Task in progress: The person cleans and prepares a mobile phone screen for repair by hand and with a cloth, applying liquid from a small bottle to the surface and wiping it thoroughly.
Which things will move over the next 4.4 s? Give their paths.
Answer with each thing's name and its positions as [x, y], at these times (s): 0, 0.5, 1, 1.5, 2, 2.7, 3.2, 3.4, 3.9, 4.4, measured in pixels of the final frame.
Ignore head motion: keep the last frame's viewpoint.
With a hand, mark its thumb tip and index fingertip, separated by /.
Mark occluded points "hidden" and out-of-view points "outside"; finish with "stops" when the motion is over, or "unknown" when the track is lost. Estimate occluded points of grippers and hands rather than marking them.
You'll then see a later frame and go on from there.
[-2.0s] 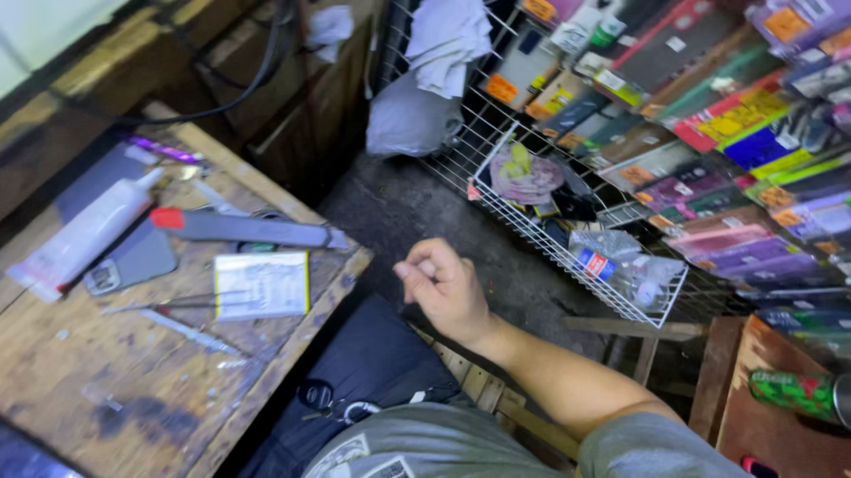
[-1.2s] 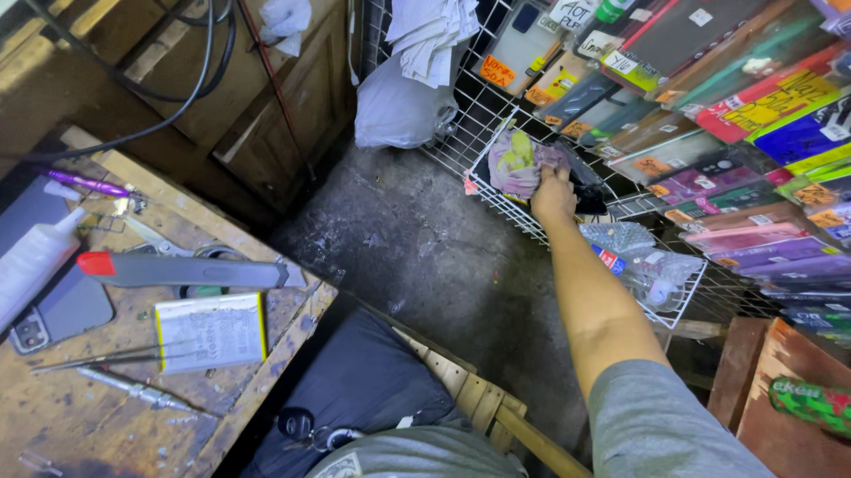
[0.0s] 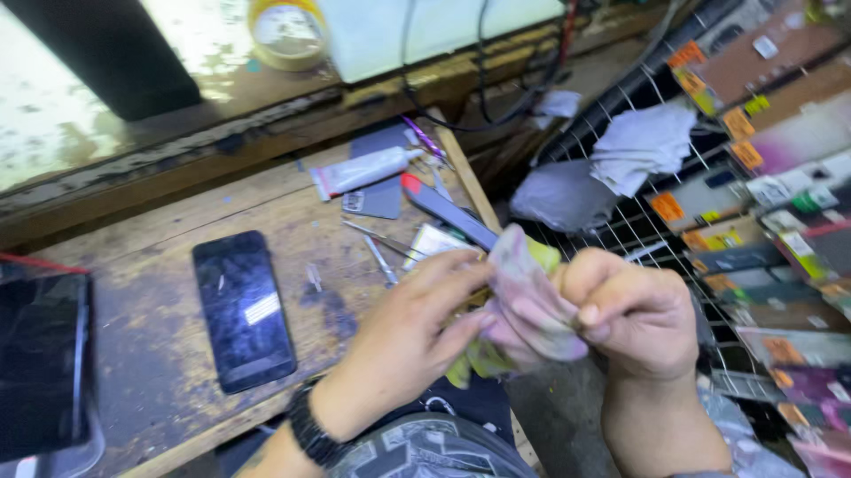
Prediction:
pink and yellow cloth: [521, 308] [410, 393] [443, 419] [366, 462] [378, 461] [381, 450] [340, 399] [338, 401] [279, 441] [313, 419]
black smartphone: [243, 311] [243, 311] [243, 311] [243, 311] [243, 311] [243, 311] [239, 344] [233, 354] [234, 367] [228, 369]
left hand: [470, 332]/[472, 285] [436, 449]/[433, 427] [337, 395]/[324, 374] [393, 447]/[382, 422] [406, 451]/[396, 435] [243, 398]/[228, 392] [279, 325]/[191, 297] [261, 325]/[172, 303] [252, 339]/[205, 305] [244, 338]/[201, 305]
right hand: [599, 335]/[585, 328] [508, 404]/[483, 381] [488, 371]/[482, 368] [405, 437]/[403, 434] [412, 460]/[404, 436] [436, 383]/[436, 381] [355, 379]/[337, 360] [351, 374]/[330, 358] [278, 382]/[253, 369] [266, 408]/[235, 399]

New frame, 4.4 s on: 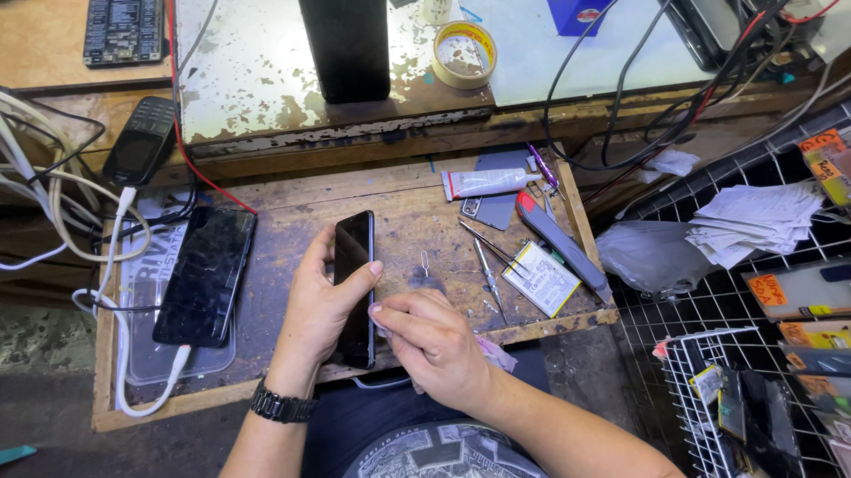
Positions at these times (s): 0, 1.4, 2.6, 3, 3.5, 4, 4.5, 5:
pink and yellow cloth: [489, 353] [420, 377] [431, 341] [400, 318] [390, 345] [388, 392] [455, 379] [476, 381]
left hand: [377, 266]/[341, 223] [375, 262]/[352, 227] [382, 284]/[299, 235] [384, 286]/[306, 229] [385, 285]/[306, 228] [383, 283]/[302, 230] [361, 268]/[362, 234] [376, 274]/[294, 217]
right hand: [391, 334]/[375, 314] [449, 352]/[414, 329] [420, 343]/[404, 324] [401, 341]/[377, 321] [399, 368]/[376, 351] [401, 411]/[378, 401] [485, 384]/[460, 353] [518, 394]/[513, 384]

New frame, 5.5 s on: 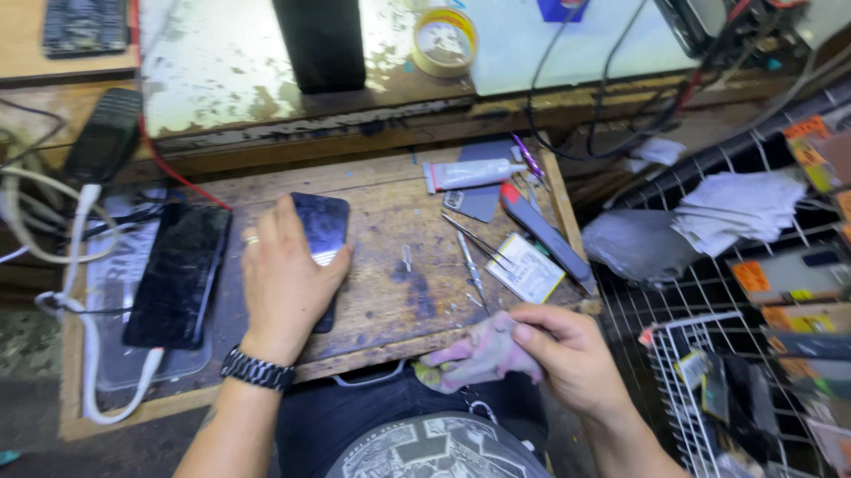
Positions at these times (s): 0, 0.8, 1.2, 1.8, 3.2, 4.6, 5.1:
pink and yellow cloth: [479, 356] [475, 357] [470, 364] [465, 364] [532, 343] [479, 328] [479, 330]
black smartphone: [316, 260] [354, 199] stops
small needle-tip squeeze bottle: hidden hidden hidden hidden outside [436, 224] [416, 190]
left hand: [347, 248]/[280, 193] [468, 350]/[453, 338] [460, 348]/[457, 348] [468, 368]/[464, 320] outside [406, 251]/[433, 212] [426, 259]/[454, 221]
right hand: [515, 329]/[499, 319] [489, 340]/[475, 328] [480, 353]/[465, 342] [486, 368]/[477, 361] [586, 351]/[566, 350] [487, 288]/[466, 263] [485, 288]/[463, 267]

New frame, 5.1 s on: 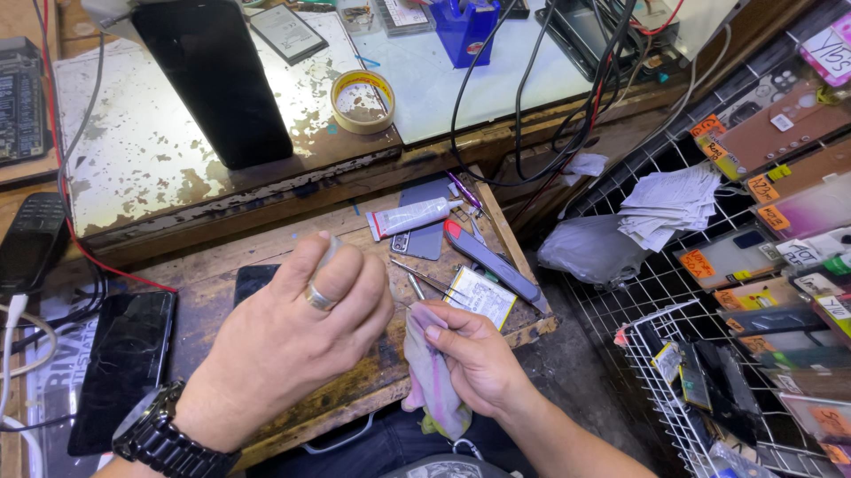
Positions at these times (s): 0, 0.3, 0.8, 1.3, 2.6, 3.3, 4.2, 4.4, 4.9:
pink and yellow cloth: [433, 372] [433, 376] [435, 380] [435, 374] [394, 366] [389, 369] [374, 383] [369, 411] [370, 392]
black smartphone: [254, 284] [254, 284] [254, 284] [254, 284] [254, 284] [296, 341] [317, 340] [313, 342] [312, 346]
small needle-tip squeeze bottle: [332, 255] [355, 247] [372, 247] [361, 277] [139, 157] stops
left hand: [355, 318]/[374, 277] [371, 307]/[389, 271] [375, 319]/[397, 273] [350, 313]/[364, 278] [221, 304]/[167, 284] [288, 342]/[280, 320] [319, 344]/[312, 313] [318, 344]/[311, 313] [322, 345]/[318, 319]
right hand: [432, 329]/[410, 312] [432, 331]/[409, 312] [432, 330]/[411, 309] [434, 331]/[417, 309] [400, 369]/[383, 341] [401, 388]/[377, 345] [392, 399]/[356, 384] [383, 425]/[351, 416] [378, 418]/[351, 403]

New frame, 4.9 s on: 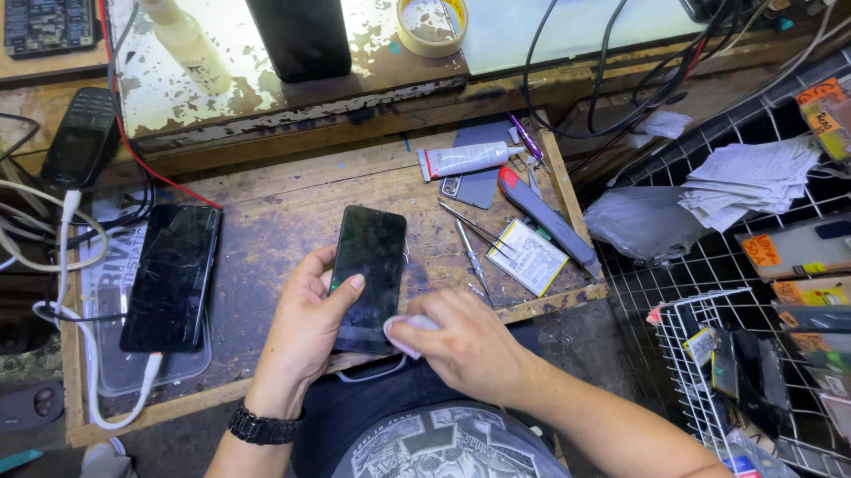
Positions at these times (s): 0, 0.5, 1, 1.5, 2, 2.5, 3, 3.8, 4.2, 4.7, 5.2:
pink and yellow cloth: [410, 333] [401, 335] [399, 334] [396, 336] [393, 348] [378, 354] [385, 337] [383, 345] [371, 367] [367, 363] [368, 352]
left hand: [362, 279]/[360, 252] [365, 282]/[364, 255] [367, 284]/[365, 250] [366, 285]/[356, 236] [365, 283]/[356, 236] [370, 284]/[361, 235] [367, 282]/[359, 234] [365, 279]/[361, 233] [354, 268]/[359, 233] [356, 268]/[365, 236] [352, 270]/[358, 236]
right hand: [415, 359]/[390, 341] [403, 360]/[380, 344] [398, 361]/[378, 345] [394, 362]/[373, 348] [401, 366]/[372, 352] [390, 368]/[364, 356] [388, 358]/[361, 345] [392, 364]/[361, 346] [386, 367]/[354, 358] stops

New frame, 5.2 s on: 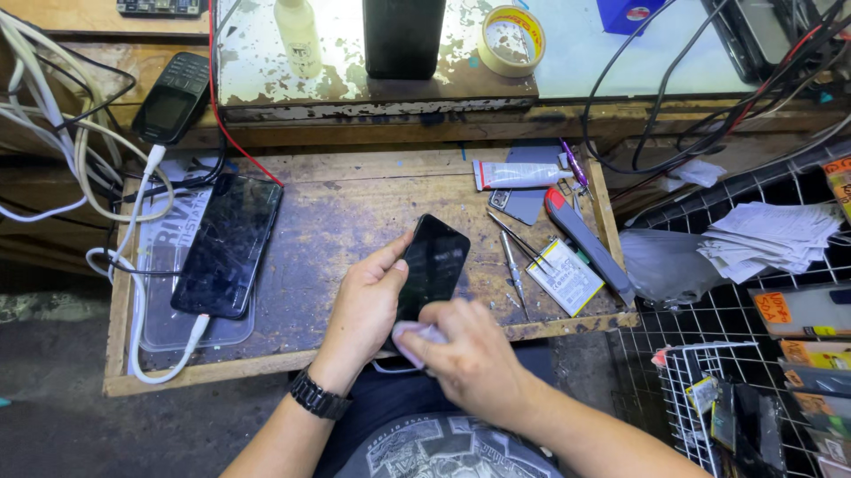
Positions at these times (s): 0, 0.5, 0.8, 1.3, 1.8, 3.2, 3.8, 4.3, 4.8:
pink and yellow cloth: [416, 341] [427, 338] [429, 343] [415, 358] [437, 350] [424, 336] [428, 324] [416, 340] [414, 331]

